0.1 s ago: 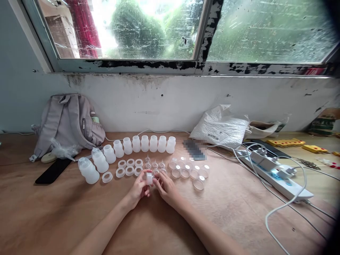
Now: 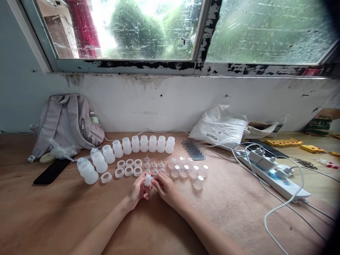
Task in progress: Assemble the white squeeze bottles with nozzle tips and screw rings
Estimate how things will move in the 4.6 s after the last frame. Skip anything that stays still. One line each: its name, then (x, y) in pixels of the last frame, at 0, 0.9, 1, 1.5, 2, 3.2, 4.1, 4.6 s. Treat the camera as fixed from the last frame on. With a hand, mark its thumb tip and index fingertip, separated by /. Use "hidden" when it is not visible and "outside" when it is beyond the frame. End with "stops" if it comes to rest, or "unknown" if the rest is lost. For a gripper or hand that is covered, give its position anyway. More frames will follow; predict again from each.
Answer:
white plastic bottle: (109, 154) (109, 154) (105, 150) (124, 152) (149, 177) (145, 179) (145, 180) (146, 183)
white screw ring: (148, 180) (149, 177) (148, 179) (150, 175) (155, 169) (156, 176) (155, 178) (156, 174)
clear nozzle tip: (152, 181) (153, 180) (152, 183) (154, 179) (160, 170) (160, 173) (160, 176) (160, 171)
left hand: (148, 176)/(153, 176) (120, 151)/(111, 143) (114, 149)/(108, 145) (121, 151)/(120, 149) (146, 174)/(146, 168) (146, 183)/(149, 170) (146, 185)/(150, 171) (151, 186)/(153, 177)
right hand: (154, 181)/(155, 185) (154, 181)/(158, 187) (153, 183)/(157, 188) (156, 180)/(158, 184) (163, 173)/(160, 173) (163, 173)/(166, 181) (162, 173)/(168, 182) (164, 171)/(162, 174)

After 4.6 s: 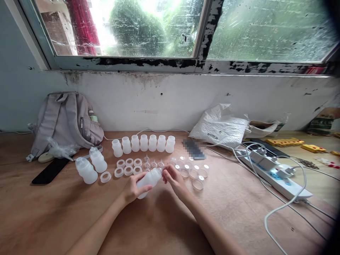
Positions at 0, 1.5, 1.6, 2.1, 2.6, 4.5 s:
white plastic bottle: (146, 183) (149, 178) (150, 179) (150, 179) (150, 180) (154, 183)
white screw ring: (156, 174) (156, 170) (156, 172) (156, 172) (158, 174) (163, 178)
clear plastic cap: (176, 169) (174, 172) (169, 170) (166, 184) (173, 164) (167, 176)
right hand: (164, 171)/(163, 174) (175, 166)/(176, 166) (175, 163)/(175, 166) (163, 178)/(166, 172) (175, 162)/(172, 159) unknown

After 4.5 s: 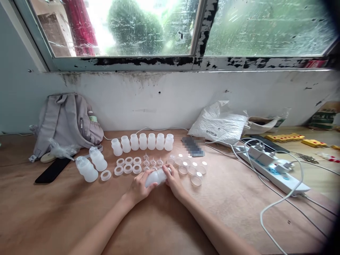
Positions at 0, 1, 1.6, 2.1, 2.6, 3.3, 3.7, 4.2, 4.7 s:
white plastic bottle: (153, 180) (144, 182) (109, 154) stops
white screw ring: (161, 175) (142, 172) (107, 145) stops
clear plastic cap: (165, 174) (142, 168) (106, 142) stops
white screw ring: (106, 175) (106, 175) (106, 175) (106, 175) (109, 175) (113, 174) (142, 168) (146, 173) (153, 182)
left hand: (155, 184)/(155, 172) (144, 172)/(145, 163) (110, 142)/(105, 140) (107, 143)/(103, 137) (113, 177)/(116, 167) (118, 174)/(117, 167) (147, 168)/(146, 162) (150, 177)/(147, 167) (155, 186)/(157, 177)

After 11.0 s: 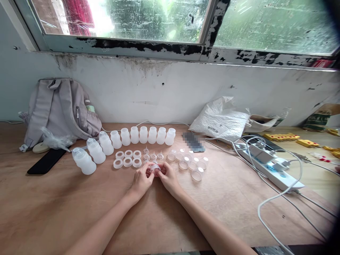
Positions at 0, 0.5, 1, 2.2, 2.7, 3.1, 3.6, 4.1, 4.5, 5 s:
white plastic bottle: (116, 140) (116, 140) (116, 140) (116, 140) (118, 140) (141, 167) (153, 169) (154, 170) (153, 171) (151, 175)
white screw ring: (155, 168) (155, 170) (157, 171) (154, 167) (154, 167) (157, 165) (162, 162) (163, 164) (162, 165) (161, 166)
clear nozzle tip: (155, 166) (155, 169) (157, 170) (159, 166) (159, 166) (162, 164) (167, 160) (168, 162) (166, 162) (165, 163)
left hand: (154, 172)/(156, 166) (154, 174)/(157, 168) (154, 174)/(157, 170) (142, 157)/(140, 154) (121, 139)/(120, 139) (141, 160)/(143, 157) (158, 176)/(155, 161) (157, 178)/(155, 164) (157, 178)/(155, 165) (156, 176)/(155, 169)
right hand: (155, 169)/(157, 168) (156, 170)/(158, 170) (157, 170)/(160, 171) (160, 165)/(161, 171) (160, 164)/(161, 170) unknown

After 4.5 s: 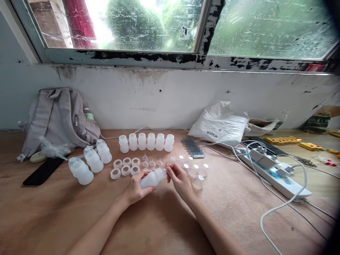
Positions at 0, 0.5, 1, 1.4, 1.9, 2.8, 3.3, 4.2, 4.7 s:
white plastic bottle: (150, 180) (148, 184) (147, 189) (145, 193) (145, 192) (146, 192) (147, 193) (153, 192) (152, 183)
white screw ring: (160, 174) (159, 174) (159, 176) (160, 179) (160, 179) (160, 180) (159, 180) (161, 176) (159, 174)
left hand: (155, 188)/(154, 173) (154, 185)/(154, 177) (150, 182)/(156, 182) (147, 178)/(159, 190) (148, 177)/(160, 189) (149, 179)/(157, 191) (151, 180)/(157, 189) (160, 194)/(160, 189) (157, 189)/(155, 172)
right hand: (168, 167)/(168, 171) (166, 169)/(164, 167) (163, 181)/(159, 169) (166, 185)/(159, 170) (166, 185)/(159, 170) (165, 177)/(159, 170) (162, 178)/(156, 174) (164, 178)/(157, 168) (161, 179)/(157, 169)

